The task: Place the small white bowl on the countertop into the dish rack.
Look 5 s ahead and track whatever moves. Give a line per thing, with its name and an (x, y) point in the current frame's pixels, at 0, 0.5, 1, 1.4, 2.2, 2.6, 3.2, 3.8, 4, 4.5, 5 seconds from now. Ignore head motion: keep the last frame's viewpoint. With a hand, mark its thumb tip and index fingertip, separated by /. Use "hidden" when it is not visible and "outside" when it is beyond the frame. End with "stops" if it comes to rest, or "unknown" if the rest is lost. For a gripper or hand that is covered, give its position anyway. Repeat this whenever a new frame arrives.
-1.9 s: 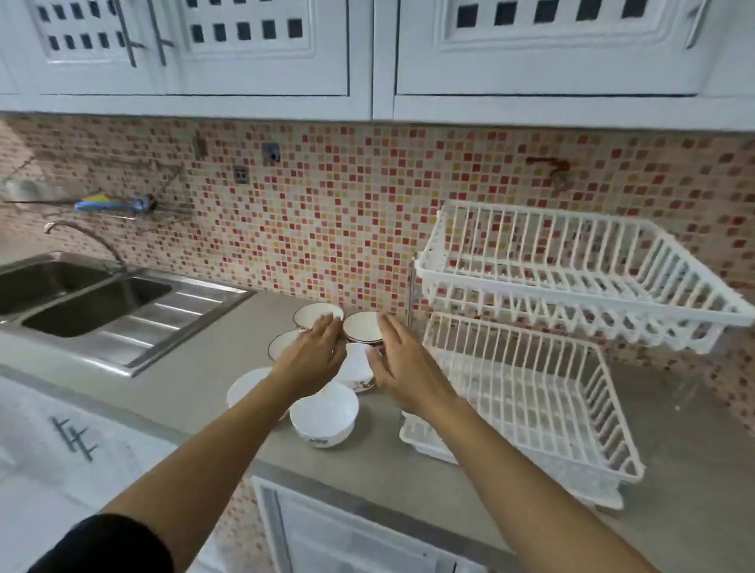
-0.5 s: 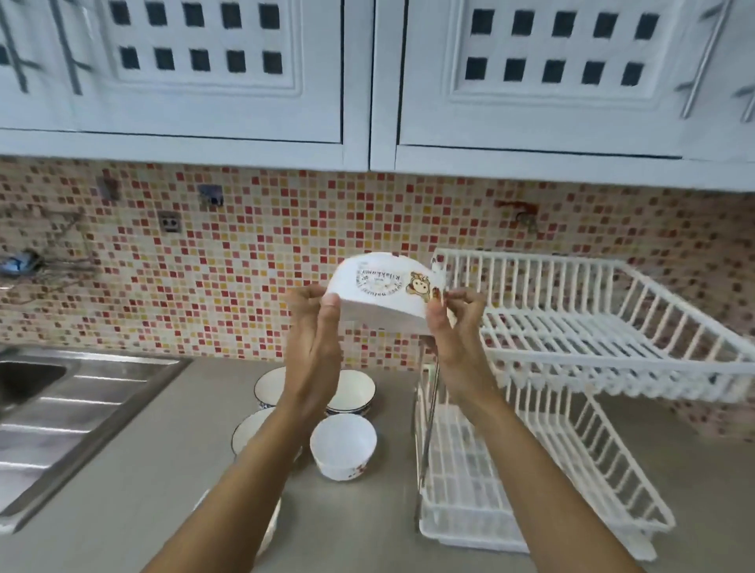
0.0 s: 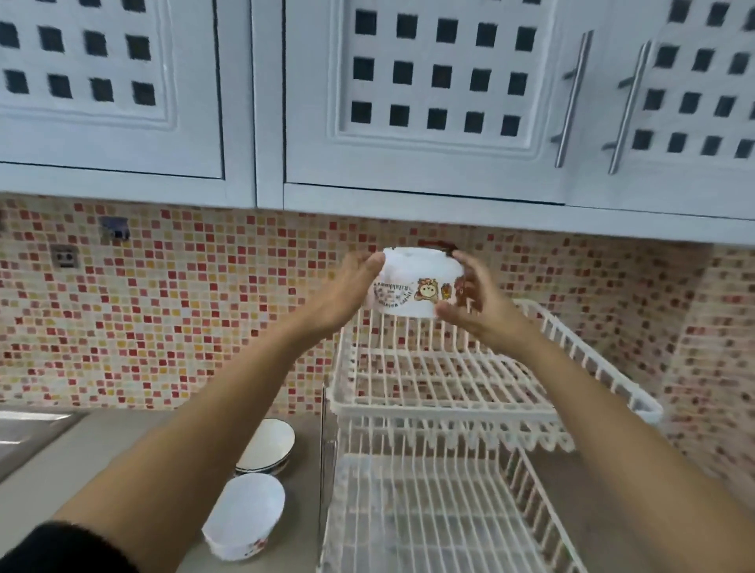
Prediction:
small white bowl with giraffe print: (415, 284) (417, 351) (414, 356) (410, 363) (410, 363) (410, 363) (410, 363) (410, 363) (410, 363) hidden hidden
small white bowl with bear print: outside outside outside outside outside (85, 481) (406, 277) (416, 341) (413, 344) (411, 351) (427, 346)
left hand: (384, 255)/(385, 262) (405, 318)/(395, 331) (385, 286)/(366, 286) (185, 358)/(185, 358) outside (46, 464)/(75, 447) (340, 246)/(367, 265) (408, 291)/(399, 309) (408, 296)/(393, 314) (410, 298)/(388, 309) (282, 318)/(277, 301)
right hand: (434, 313)/(449, 257) (424, 377)/(425, 328) (413, 354)/(422, 299) (225, 348)/(251, 306) outside (164, 444)/(189, 444) (442, 313)/(464, 249) (441, 370)/(436, 307) (441, 371)/(435, 307) (433, 376)/(441, 314) (323, 324)/(342, 288)

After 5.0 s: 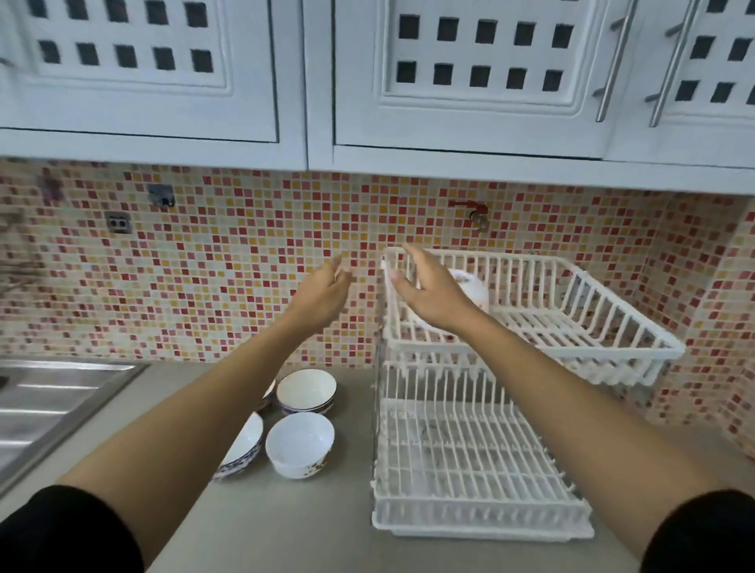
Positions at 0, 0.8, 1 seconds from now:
left hand: (348, 267)/(338, 253) (275, 450)/(267, 451) (278, 450)/(270, 452)
right hand: (384, 271)/(397, 240) (325, 430)/(343, 421) (322, 442)/(340, 443)

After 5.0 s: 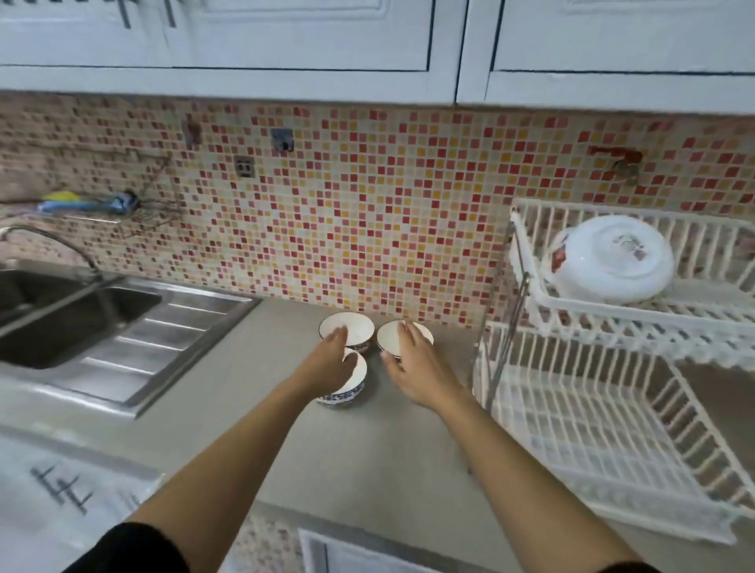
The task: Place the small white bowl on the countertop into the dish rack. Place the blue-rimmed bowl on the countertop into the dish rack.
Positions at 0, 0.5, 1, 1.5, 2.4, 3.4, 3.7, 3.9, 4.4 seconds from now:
blue-rimmed floral bowl: (344, 378) (336, 369) (337, 370) (366, 320) outside (749, 277) (743, 286) (744, 285) (731, 284)
left hand: (351, 352)/(339, 325) (316, 371)/(298, 360) (297, 371)/(300, 359) (334, 304)/(337, 285) outside outside/(703, 264) outside/(695, 271) outside/(694, 244) (734, 306)/(693, 252)
right hand: (383, 349)/(400, 321) (356, 365)/(378, 353) (366, 375)/(370, 372) (397, 311)/(405, 306) outside outside/(750, 254) outside/(744, 265) outside/(736, 264) (752, 318)/(739, 262)

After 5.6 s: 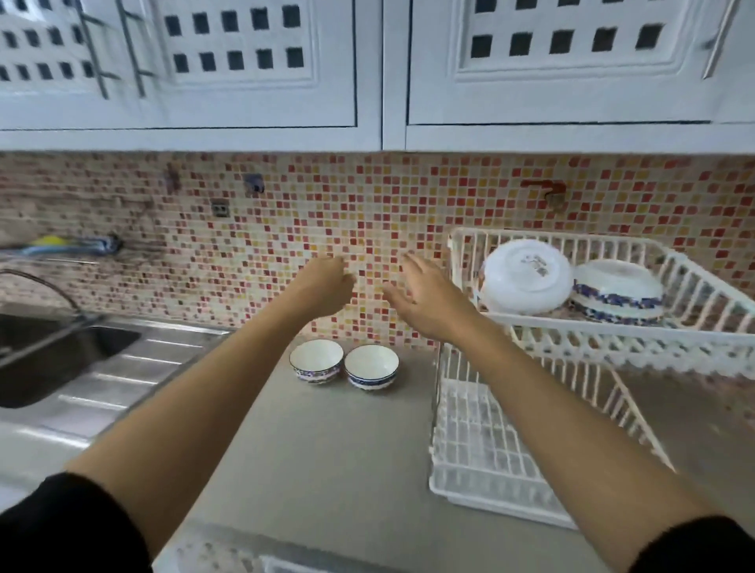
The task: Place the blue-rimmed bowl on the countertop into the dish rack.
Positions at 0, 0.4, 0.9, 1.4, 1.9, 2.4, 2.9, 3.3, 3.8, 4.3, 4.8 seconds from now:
blue-rimmed bowl with patterned band: (372, 367) (372, 367) (372, 367) (371, 366) (345, 396) (306, 339) (535, 204) (729, 211) (678, 248) (639, 265) (631, 284)
left hand: (345, 275)/(335, 269) (310, 364)/(303, 368) (350, 362)/(344, 370) (347, 376)/(342, 377) (320, 397)/(310, 382) (241, 304)/(270, 313) (445, 183)/(480, 180) (692, 181)/(652, 169) (675, 201)/(616, 214) (627, 237)/(592, 242) (611, 252)/(591, 259)
right hand: (376, 287)/(394, 255) (360, 366)/(381, 359) (384, 360)/(401, 365) (391, 383)/(399, 383) (375, 407)/(382, 403) (357, 315)/(355, 319) (634, 199)/(557, 200) (754, 242)/outside (684, 280)/(698, 226) (648, 288)/(640, 241) (645, 306)/(629, 264)

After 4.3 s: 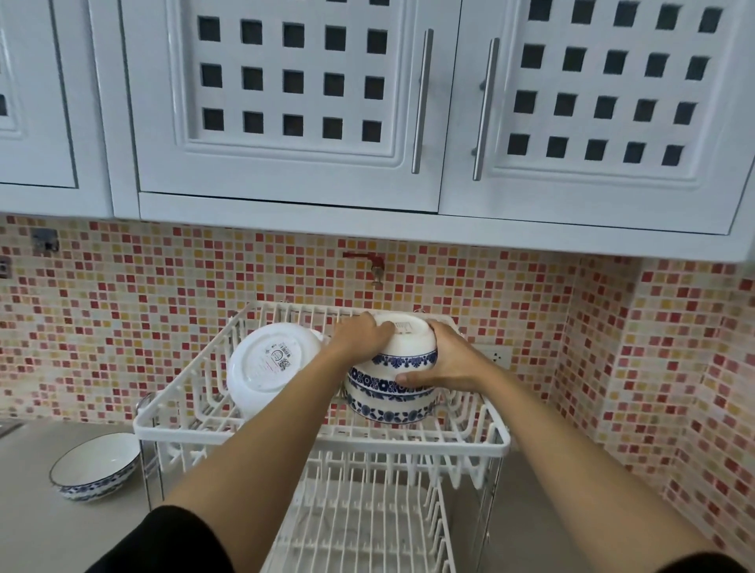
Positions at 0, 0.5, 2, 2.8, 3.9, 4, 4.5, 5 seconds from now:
blue-rimmed bowl with patterned band: (395, 353) (393, 372) (390, 366) stops
blue-rimmed floral bowl: (96, 467) (96, 467) (96, 467) (100, 459) (94, 448) (74, 451) outside (73, 348)
left hand: (389, 321)/(372, 323) (381, 335)/(372, 341) outside (54, 449)/(42, 451) (18, 454)/(32, 425) outside/(8, 430) outside outside
right hand: (390, 382)/(409, 324) (393, 402)/(407, 347) outside/(30, 378) (114, 430)/(149, 414) (108, 434)/(122, 436) (86, 428)/(100, 435) outside/(9, 416) (9, 370)/(102, 311)

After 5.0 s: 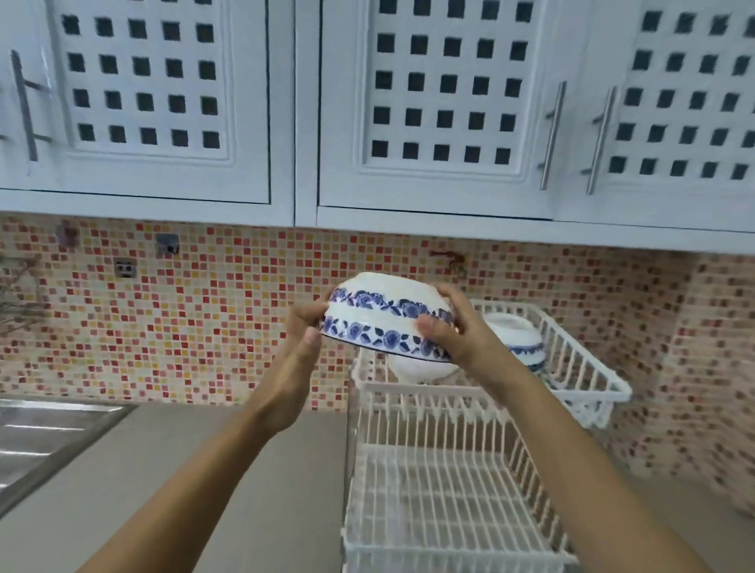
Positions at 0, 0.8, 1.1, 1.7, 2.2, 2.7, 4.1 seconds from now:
blue-rimmed floral bowl: (390, 317) (568, 335) (558, 341) (543, 348) (539, 346) (542, 343) (575, 367)
left hand: (322, 328)/(341, 310) (548, 314)/(523, 301) (542, 316)/(523, 309) (532, 354)/(495, 316) (531, 350)/(497, 319) (529, 340)/(498, 311) (514, 379)/(472, 335)
right hand: (413, 324)/(417, 292) (560, 383)/(567, 296) (554, 389)/(552, 306) (546, 389)/(547, 310) (543, 388)/(544, 312) (547, 379)/(552, 308) (563, 378)/(567, 338)

